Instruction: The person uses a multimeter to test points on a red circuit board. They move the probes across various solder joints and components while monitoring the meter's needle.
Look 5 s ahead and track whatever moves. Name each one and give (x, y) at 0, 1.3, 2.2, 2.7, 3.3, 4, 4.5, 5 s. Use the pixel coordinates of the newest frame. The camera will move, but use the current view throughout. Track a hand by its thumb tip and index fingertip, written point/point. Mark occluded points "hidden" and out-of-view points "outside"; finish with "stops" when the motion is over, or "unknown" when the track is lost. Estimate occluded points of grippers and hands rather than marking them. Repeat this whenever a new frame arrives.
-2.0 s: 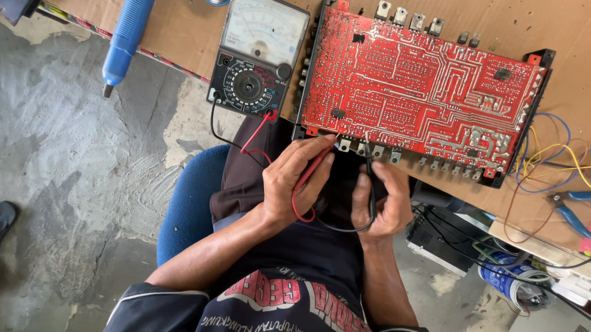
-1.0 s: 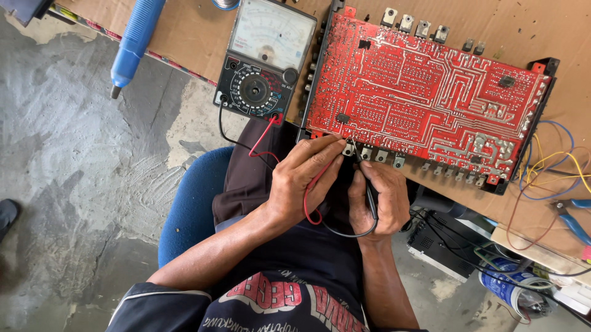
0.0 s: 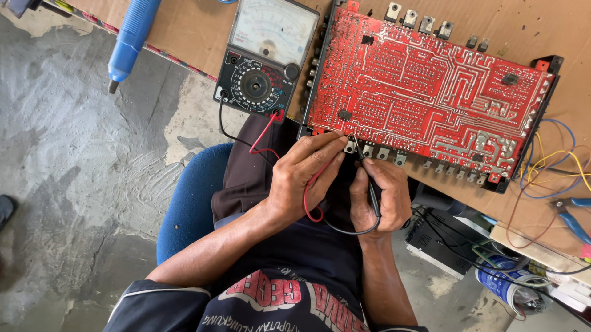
red multimeter probe: (325, 167) (325, 167) (324, 170) (324, 171) (326, 170) (327, 169) (331, 155) (334, 157)
black multimeter probe: (368, 180) (382, 172) (383, 171) (390, 179) (378, 177) stops
left hand: (342, 154)/(348, 141) (345, 157)/(351, 143) (344, 154)/(351, 142) (344, 155)/(351, 143) (345, 154)/(351, 142) (345, 155)/(352, 143) (351, 148)/(352, 131) (354, 148)/(356, 135)
right hand: (363, 166)/(366, 161) (369, 159)/(374, 156) (370, 155)/(373, 155) (379, 163)/(387, 151) (364, 159)/(371, 152) stops

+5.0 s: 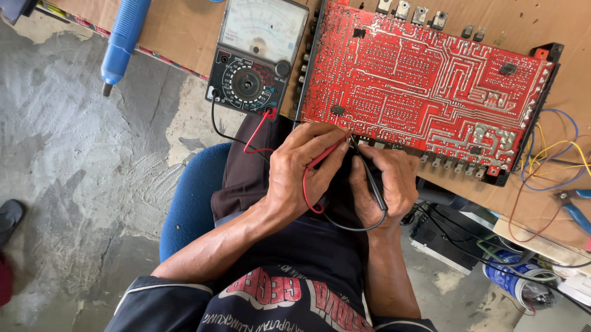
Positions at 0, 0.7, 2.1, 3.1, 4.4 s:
red multimeter probe: (326, 153) (326, 155) (336, 161) stops
black multimeter probe: (369, 174) (369, 175) (382, 179) (389, 174) (399, 186)
left hand: (346, 144)/(348, 130) (346, 145)/(349, 131) (355, 150)/(357, 133) (357, 155)/(360, 139) (355, 153)/(359, 139)
right hand: (355, 154)/(364, 148) (354, 155)/(363, 149) (371, 158)/(377, 154) (376, 154)/(382, 146) (393, 164)/(399, 157)

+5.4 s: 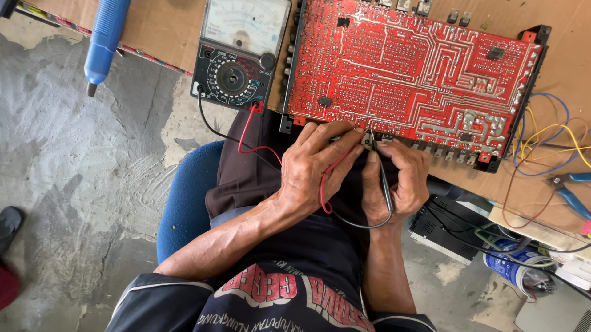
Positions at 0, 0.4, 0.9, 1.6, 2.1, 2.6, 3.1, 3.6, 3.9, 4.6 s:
red multimeter probe: (341, 158) (339, 159) (344, 159) (344, 159) (343, 160) (344, 159) (358, 162) stops
black multimeter probe: (382, 172) (382, 173) (387, 176) (387, 174) (387, 174) (389, 173) (403, 179) (400, 176) (399, 176) (405, 180)
left hand: (360, 145)/(364, 131) (359, 144)/(363, 132) (361, 146)/(365, 134) (362, 146)/(366, 134) (361, 145)/(366, 133) (362, 145)/(367, 134) (376, 155)/(383, 138) stops
right hand: (372, 150)/(382, 146) (375, 149)/(382, 145) (378, 152)/(389, 150) (379, 149)/(387, 147) (378, 148)/(387, 148) (378, 149)/(387, 147) (398, 155)/(404, 152) (394, 152)/(399, 151) (392, 152)/(398, 151) (398, 155)/(404, 154)

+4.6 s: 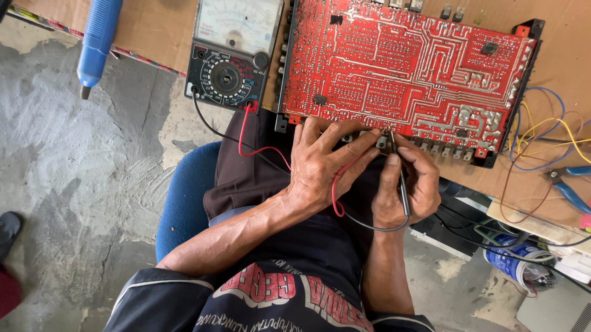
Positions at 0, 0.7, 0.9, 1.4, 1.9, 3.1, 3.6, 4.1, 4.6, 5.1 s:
red multimeter probe: (353, 160) (355, 160) (355, 160) (360, 149) stops
left hand: (373, 151)/(380, 133) (373, 149)/(380, 134) (373, 148)/(381, 133) (378, 144)/(379, 128) stops

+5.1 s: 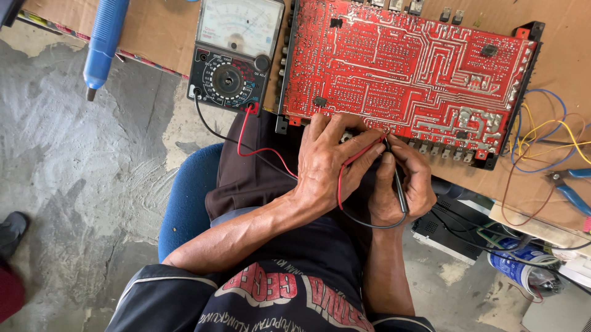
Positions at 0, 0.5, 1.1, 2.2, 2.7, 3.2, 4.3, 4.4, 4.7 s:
red multimeter probe: (363, 152) (363, 152) (344, 148) (346, 106) (345, 109) (343, 109) (340, 110) (332, 111) (293, 94)
black multimeter probe: (396, 176) (396, 176) (406, 163) (399, 114) (398, 115) (396, 115) (395, 115) (396, 115) (384, 117)
left hand: (381, 148)/(382, 133) (380, 148)/(383, 131) (362, 140)/(362, 120) (363, 91)/(369, 83) (360, 93)/(368, 85) (357, 92)/(366, 82) (357, 97)/(362, 85) (348, 96)/(351, 83) (308, 82)/(307, 63)
right hand: (388, 151)/(394, 150) (388, 152)/(394, 151) (392, 139)/(407, 132) (380, 94)/(394, 88) (379, 94)/(392, 89) (380, 93)/(393, 90) (379, 94)/(392, 89) (380, 94)/(393, 89) (361, 98)/(376, 95)

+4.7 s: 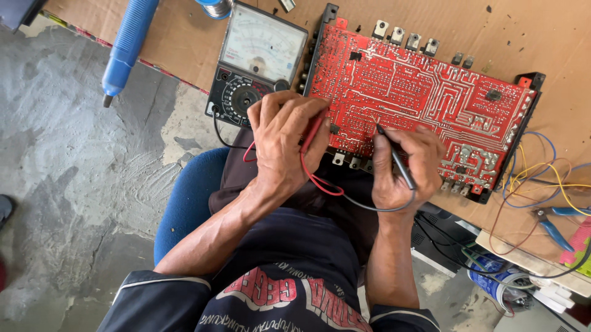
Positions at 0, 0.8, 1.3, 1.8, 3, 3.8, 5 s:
black multimeter probe: (395, 156) (374, 151) (371, 144) (370, 142) (368, 138) (362, 131) (365, 132)
left hand: (330, 120)/(330, 103) (331, 128)/(331, 115) (334, 126)/(339, 117) (331, 123)/(339, 114) (330, 121)/(338, 111) (325, 115)/(332, 103) (327, 117)/(333, 106)
right hand: (376, 136)/(390, 134) (362, 135)/(376, 127) (354, 124)/(364, 120) (354, 122)/(363, 118) (351, 121)/(358, 115) (344, 119)/(354, 106) (351, 117)/(360, 106)

